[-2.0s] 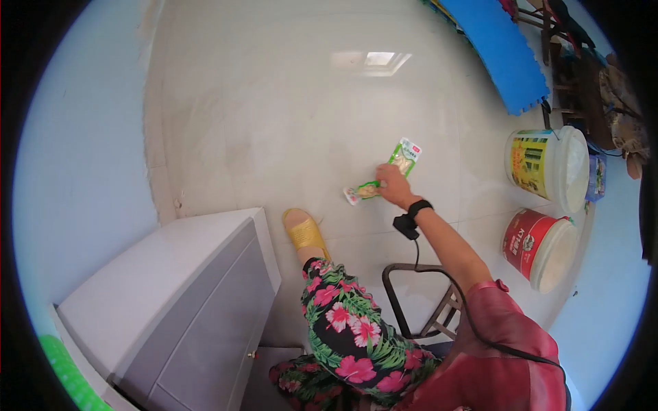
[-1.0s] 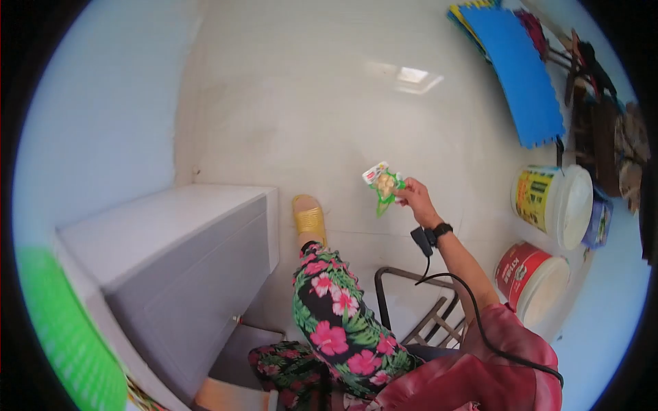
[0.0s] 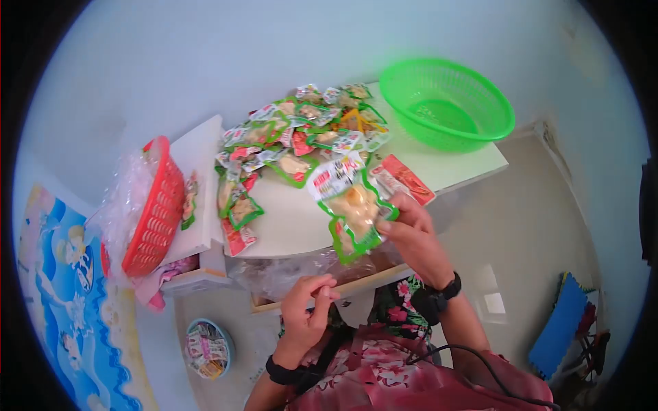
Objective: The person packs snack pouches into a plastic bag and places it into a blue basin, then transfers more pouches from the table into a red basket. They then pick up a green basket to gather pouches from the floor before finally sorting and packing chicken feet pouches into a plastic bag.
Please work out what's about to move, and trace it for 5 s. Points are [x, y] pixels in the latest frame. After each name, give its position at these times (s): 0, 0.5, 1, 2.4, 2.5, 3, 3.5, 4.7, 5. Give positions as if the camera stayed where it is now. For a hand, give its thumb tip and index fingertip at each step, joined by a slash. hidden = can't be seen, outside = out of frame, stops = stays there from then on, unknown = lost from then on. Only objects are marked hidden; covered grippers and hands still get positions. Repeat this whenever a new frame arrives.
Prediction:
small wavy-edged green snack pouch: [350, 198] [273, 202] stops
green and white chicken feet pouch: [355, 238] [323, 190] stops
left hand: [326, 290]/[329, 278] [293, 308]/[295, 298] [289, 367]/[290, 362] [299, 383]/[303, 375] [298, 384]/[303, 374] [289, 342]/[289, 336] [380, 319]/[381, 318] unknown
right hand: [381, 225]/[384, 214] [344, 205]/[347, 186] [431, 268]/[426, 262] [422, 353]/[416, 341] [419, 347]/[414, 336] [406, 306]/[404, 306] [237, 353]/[225, 341] unknown

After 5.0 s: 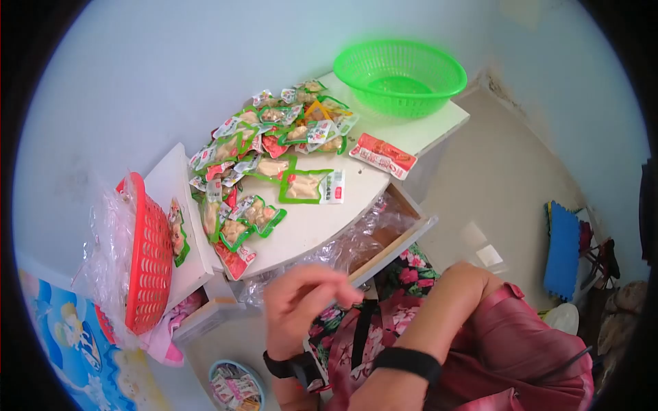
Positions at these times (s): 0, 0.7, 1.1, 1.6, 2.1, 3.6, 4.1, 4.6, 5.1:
green and white chicken feet pouch: [311, 186] [311, 186] [311, 186] [311, 186] [311, 186] [311, 186] [311, 186] [311, 188] [371, 178]
red snack packet: [382, 156] [379, 155] [376, 156] [370, 133] stops
clear plastic zip bag: hidden hidden hidden hidden hidden [320, 216] [307, 218] [184, 239] [305, 191]

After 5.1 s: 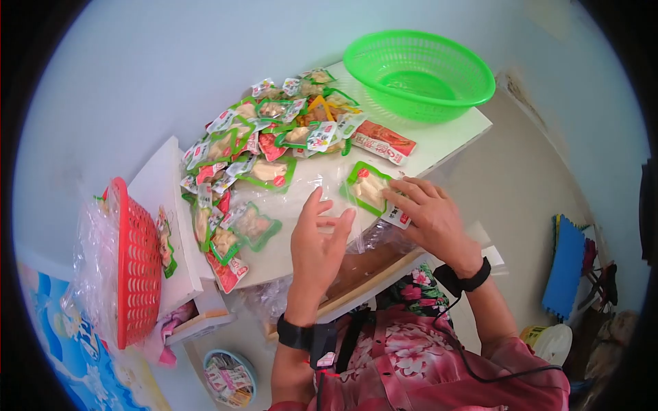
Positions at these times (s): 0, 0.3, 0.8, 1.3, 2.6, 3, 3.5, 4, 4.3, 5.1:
green and white chicken feet pouch: [378, 194] [401, 186] [401, 210] [351, 198] [301, 231] stops
clear plastic zip bag: [300, 211] [299, 211] [306, 217] [320, 203] [302, 212] [301, 206] [286, 220] [286, 216] [296, 213] [298, 213]
green and white chicken feet pouch: [265, 172] [265, 172] [265, 172] [265, 172] [265, 172] [265, 172] [262, 170] [253, 156] [338, 133] [371, 196]
left hand: [346, 212]/[332, 202] [346, 228]/[332, 223] [349, 229]/[344, 229] [375, 218]/[373, 214] [356, 230]/[353, 228] [353, 228]/[349, 227] [350, 232]/[345, 227] [349, 232]/[345, 227] [350, 228]/[346, 227] [369, 220]/[368, 217]
right hand: [402, 221]/[392, 194] [418, 199]/[414, 187] [425, 203]/[416, 204] [382, 198]/[377, 179] [349, 207]/[344, 191] [369, 182]/[365, 179] [262, 184]/[269, 172] [255, 162]/[256, 158] [342, 131]/[341, 117] [393, 209]/[389, 200]

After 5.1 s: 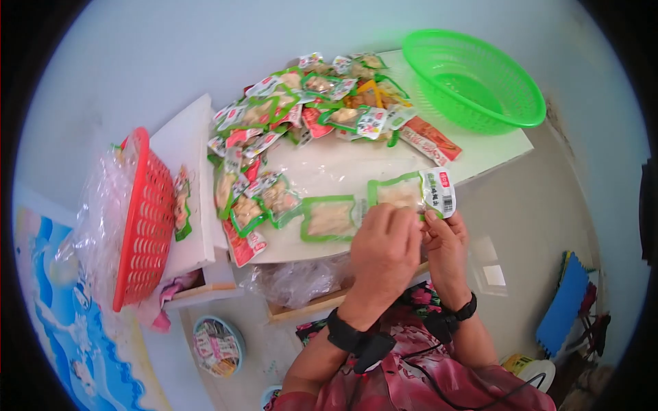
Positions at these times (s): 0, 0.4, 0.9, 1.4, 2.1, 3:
clear plastic zip bag: [339, 198] [349, 199] [347, 201] [348, 201] [351, 201] [357, 186]
green and white chicken feet pouch: [411, 195] [390, 207] [386, 205] [381, 202] [346, 190] [357, 172]
left hand: [411, 221]/[411, 218] [410, 236]/[409, 232] [409, 241]/[408, 236] [407, 238]/[406, 233] [357, 231]/[346, 213] [334, 230]/[329, 207]
right hand: [432, 214]/[429, 203] [434, 203]/[425, 207] [416, 221]/[412, 213] [408, 216]/[407, 208] [378, 199]/[389, 179] [429, 184]/[426, 177]

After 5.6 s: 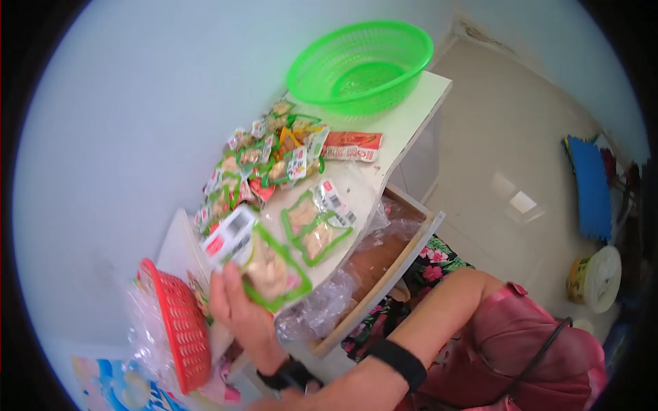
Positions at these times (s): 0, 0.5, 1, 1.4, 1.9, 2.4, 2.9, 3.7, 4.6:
clear plastic zip bag: [323, 214] [323, 214] [323, 214] [323, 214] [323, 214] [323, 214] [320, 212] [320, 224] [297, 231]
green and white chicken feet pouch: hidden [307, 249] [333, 252] [342, 245] [361, 236] [421, 160] [395, 178] [329, 230] [309, 239]

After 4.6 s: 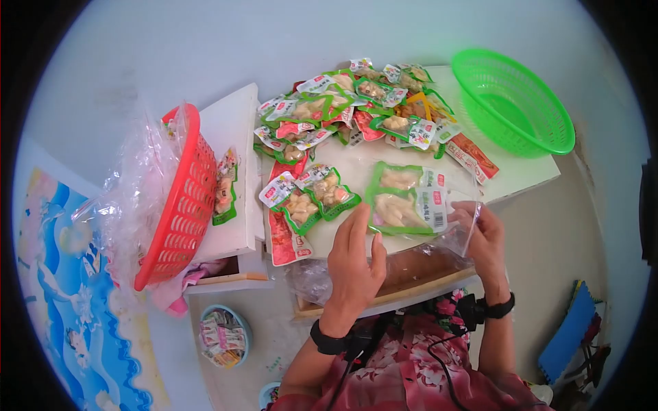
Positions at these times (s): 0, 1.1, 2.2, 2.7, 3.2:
clear plastic zip bag: [411, 199] [458, 208] [458, 208] [458, 208] [465, 198]
green and white chicken feet pouch: [299, 109] [298, 106] [461, 179] [520, 230] [478, 225]
left hand: [374, 237]/[365, 206] [325, 141]/[317, 131] [429, 196]/[421, 155] [475, 231]/[465, 202] [469, 232]/[474, 231]
right hand: [457, 215]/[454, 209] [502, 240]/[496, 234] [508, 235]/[507, 199] [536, 242]/[532, 235] [507, 222]/[497, 221]

